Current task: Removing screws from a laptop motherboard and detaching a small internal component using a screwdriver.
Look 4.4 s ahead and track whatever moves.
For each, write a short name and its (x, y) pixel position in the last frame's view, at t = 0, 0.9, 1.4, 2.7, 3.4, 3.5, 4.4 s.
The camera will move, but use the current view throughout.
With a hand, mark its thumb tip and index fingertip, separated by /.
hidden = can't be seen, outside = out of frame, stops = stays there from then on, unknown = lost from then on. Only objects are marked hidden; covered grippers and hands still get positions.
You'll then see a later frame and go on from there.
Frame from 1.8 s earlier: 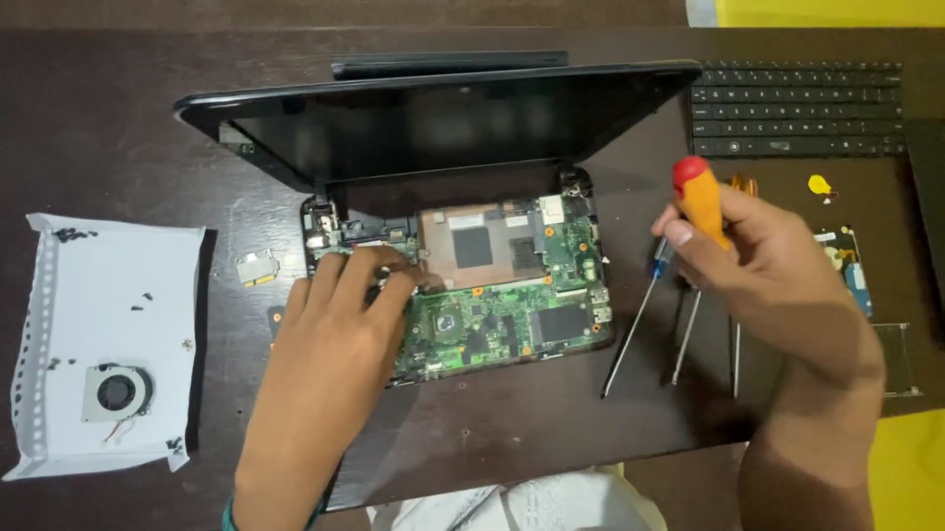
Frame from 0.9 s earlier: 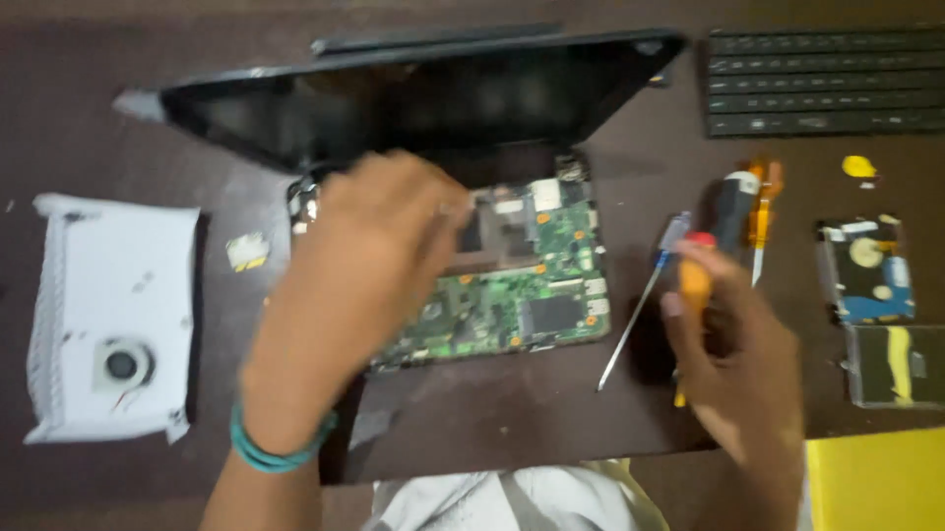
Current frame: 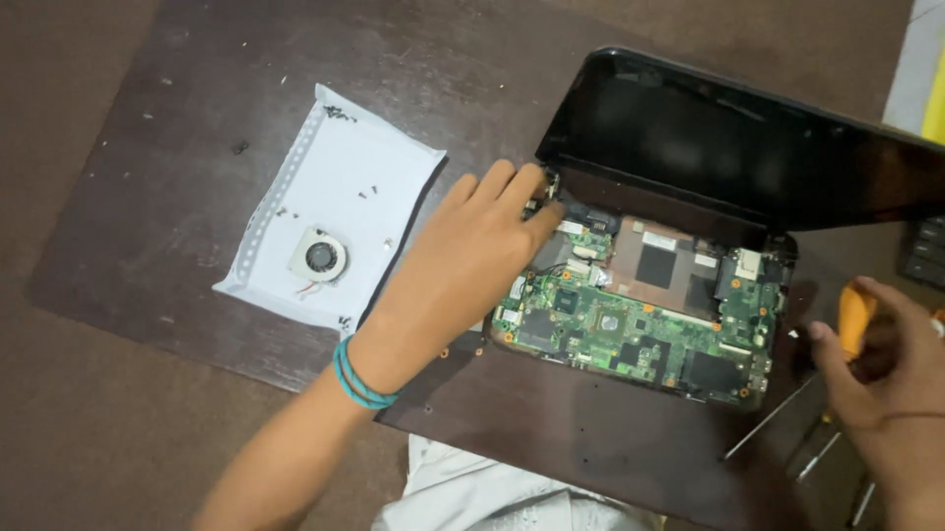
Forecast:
orange screwdriver with red cap: (853, 322) (835, 356) (709, 227) (681, 237) (668, 211) (661, 219) (677, 232)
left hand: (509, 219)/(541, 211) (523, 208)/(532, 225) (533, 237)/(569, 228) (629, 256)/(638, 252) (628, 248)/(657, 205) (624, 254)/(658, 200) (634, 253)/(630, 241)
right hand: (818, 328)/(854, 285) (819, 392)/(812, 357) (673, 241)/(693, 210) (625, 303)/(646, 195) (671, 227)/(675, 150) (660, 243)/(649, 185) (629, 263)/(634, 210)

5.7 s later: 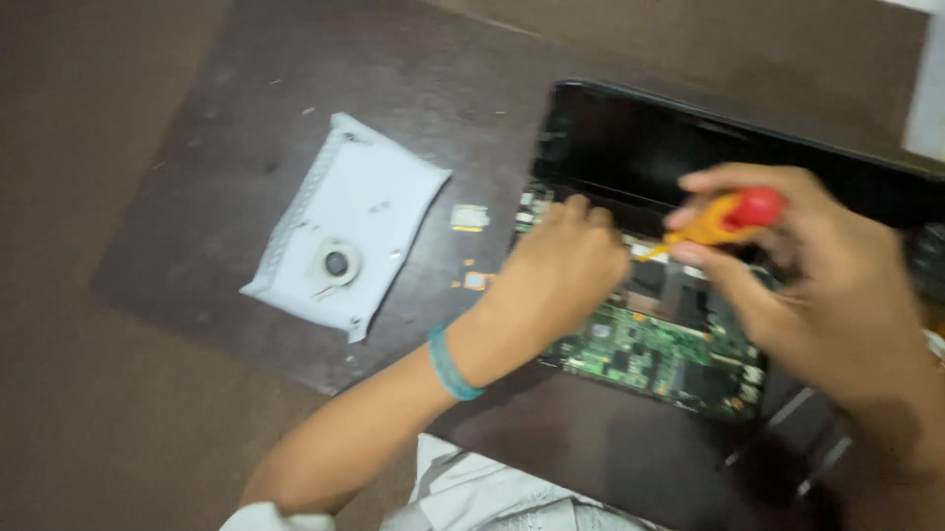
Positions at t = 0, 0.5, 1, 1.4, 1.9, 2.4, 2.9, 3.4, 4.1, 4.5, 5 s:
orange screwdriver with red cap: (718, 223) (735, 227) (727, 257) (663, 252) (616, 187) (623, 187) (618, 200) (590, 204) (598, 190) (612, 186) (614, 190)
left hand: (597, 257)/(598, 268) (516, 272)/(510, 264) (372, 195)/(377, 198) (382, 185)/(402, 190) (538, 246)/(543, 221) (537, 252)/(547, 228) (537, 253)/(565, 201) (582, 237)/(586, 221) (583, 228)/(588, 220) stops
right hand: (676, 259)/(691, 183) (723, 203)/(716, 210) (716, 247)/(693, 236) (645, 281)/(635, 223) (605, 212)/(627, 136) (610, 214)/(632, 134) (613, 218)/(630, 154) (568, 219)/(586, 164) (594, 206)/(604, 167) (592, 210)/(601, 158) (585, 225)/(600, 167)

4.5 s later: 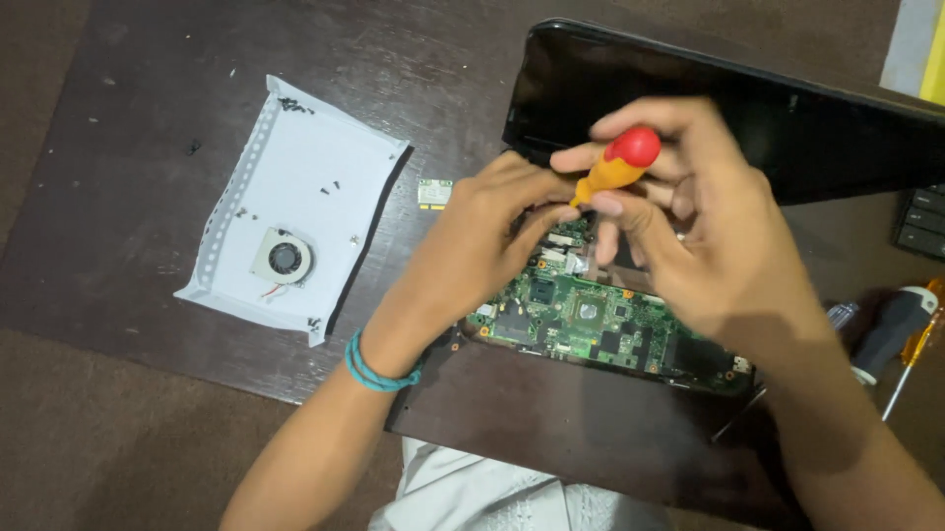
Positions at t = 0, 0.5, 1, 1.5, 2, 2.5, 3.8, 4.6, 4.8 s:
orange screwdriver with red cap: (613, 170) (614, 173) (642, 167) (682, 170) (643, 190) (665, 155) (577, 242) (589, 232) (591, 234)
small green circuit board: (567, 235) (567, 235) (567, 235) (567, 235) (567, 235) (567, 235) (549, 220) (536, 212) (539, 211)
left hand: (578, 219)/(585, 205) (583, 218)/(578, 204) (546, 222)/(561, 200) (388, 174)/(406, 157) (362, 165)/(389, 150) (435, 225)/(467, 190) (496, 211)/(513, 232) (507, 223)/(508, 181) (504, 218)/(500, 190)
right hand: (589, 200)/(599, 135) (580, 216)/(596, 144) (603, 194)/(612, 173) (622, 200)/(631, 163) (604, 217)/(602, 208) (628, 198)/(642, 117) (589, 258)/(573, 242) (587, 249)/(581, 228) (586, 255)/(582, 236)

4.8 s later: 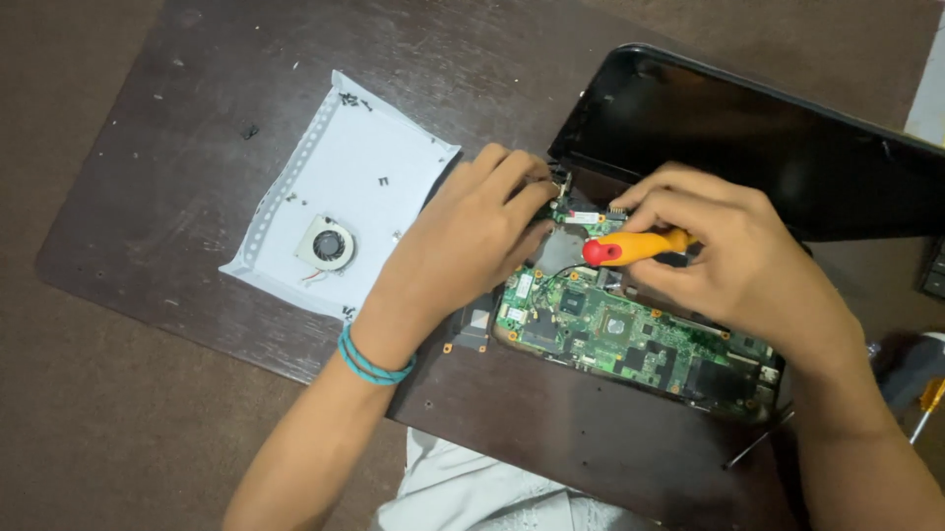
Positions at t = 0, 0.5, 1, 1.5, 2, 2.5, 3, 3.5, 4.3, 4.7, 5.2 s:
orange screwdriver with red cap: (635, 246) (657, 252) (885, 324) (699, 213) (713, 223) (712, 227) (689, 288) (886, 364) (827, 292) stops
small green circuit board: (586, 220) (599, 222) (742, 266) (603, 229) (609, 236) (609, 232) (612, 237) (582, 220) (538, 293) (559, 303) (573, 239)
left hand: (551, 224)/(550, 196) (563, 222)/(564, 189) (475, 172)/(496, 136) (549, 240)/(556, 197) (542, 237)/(549, 221) (531, 215)/(548, 227) (555, 217)/(563, 204) (517, 188)/(513, 179) (476, 273)/(495, 264) (525, 276)/(528, 259) (531, 276)/(517, 235)
right hand: (628, 266)/(626, 248) (649, 277)/(644, 241) (863, 349)/(803, 275) (672, 231)/(664, 246) (672, 245)/(678, 262) (665, 258)/(671, 257) (666, 281)/(667, 271) (869, 391)/(879, 356) (703, 369)/(737, 307) (586, 354)/(583, 326) (598, 285)/(592, 259)

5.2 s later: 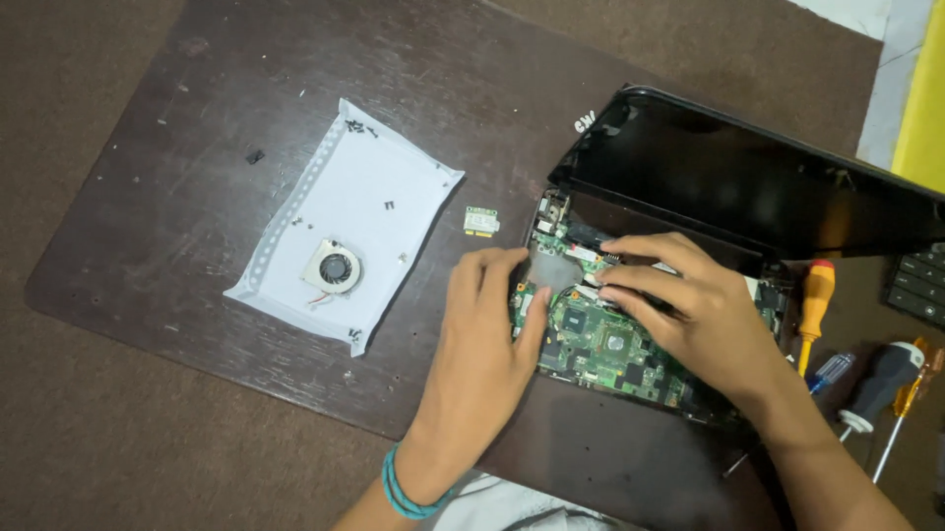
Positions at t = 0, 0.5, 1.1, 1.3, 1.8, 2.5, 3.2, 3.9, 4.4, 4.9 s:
left hand: (544, 293)/(528, 254) (544, 279)/(533, 238) (514, 279)/(544, 220) (548, 269)/(545, 223) (524, 266)/(538, 223) (521, 244)/(550, 220) (519, 234)/(547, 226) (580, 294)/(572, 281) (542, 279)/(560, 279) (576, 289)/(583, 273)
right hand: (604, 300)/(597, 276) (605, 300)/(598, 279) (601, 292)/(594, 277) (600, 297)/(592, 280) (596, 296)/(591, 279) (605, 291)/(596, 267) (623, 305)/(585, 270) (606, 297)/(604, 279) (592, 285)/(588, 280) (587, 285)/(584, 282)

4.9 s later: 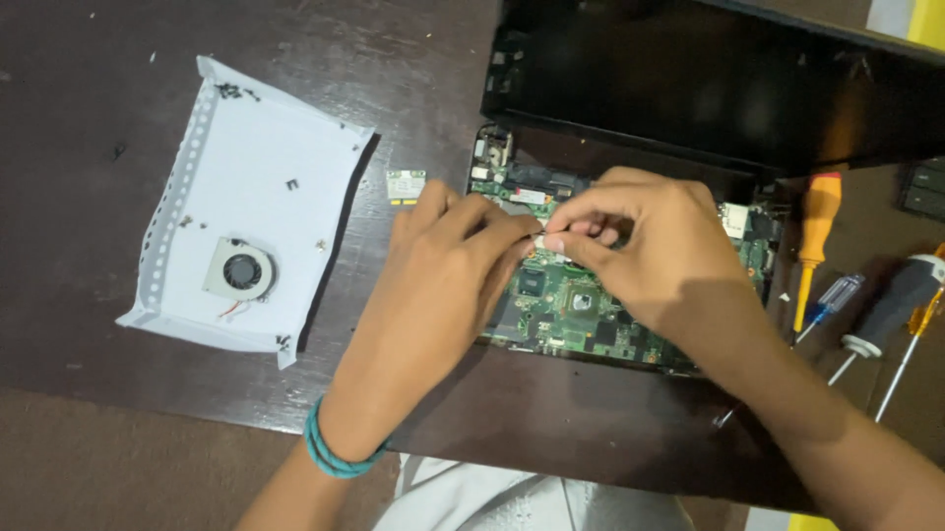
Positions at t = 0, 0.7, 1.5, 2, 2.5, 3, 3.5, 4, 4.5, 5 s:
orange screwdriver with red cap: (815, 230) (815, 230) (815, 230) (815, 230) (815, 230) (815, 230) (821, 208) outside outside outside
black and grey handled screwdriver: (890, 308) (890, 308) (890, 308) (927, 303) outside outside outside stops
tiny black screw: hidden hidden hidden hidden hidden hidden (651, 348) (740, 408) (750, 427) (743, 434)
left hand: (530, 250)/(539, 228) (521, 239)/(534, 237) (521, 243)/(521, 240) (475, 267)/(486, 241) (339, 122)/(335, 119) (361, 112)/(357, 121) (613, 346)/(627, 356) (725, 416)/(716, 365) (733, 437)/(719, 393) (734, 442)/(725, 418)
right hand: (549, 239)/(544, 236) (561, 247)/(557, 238) (901, 279)/(909, 307) unknown

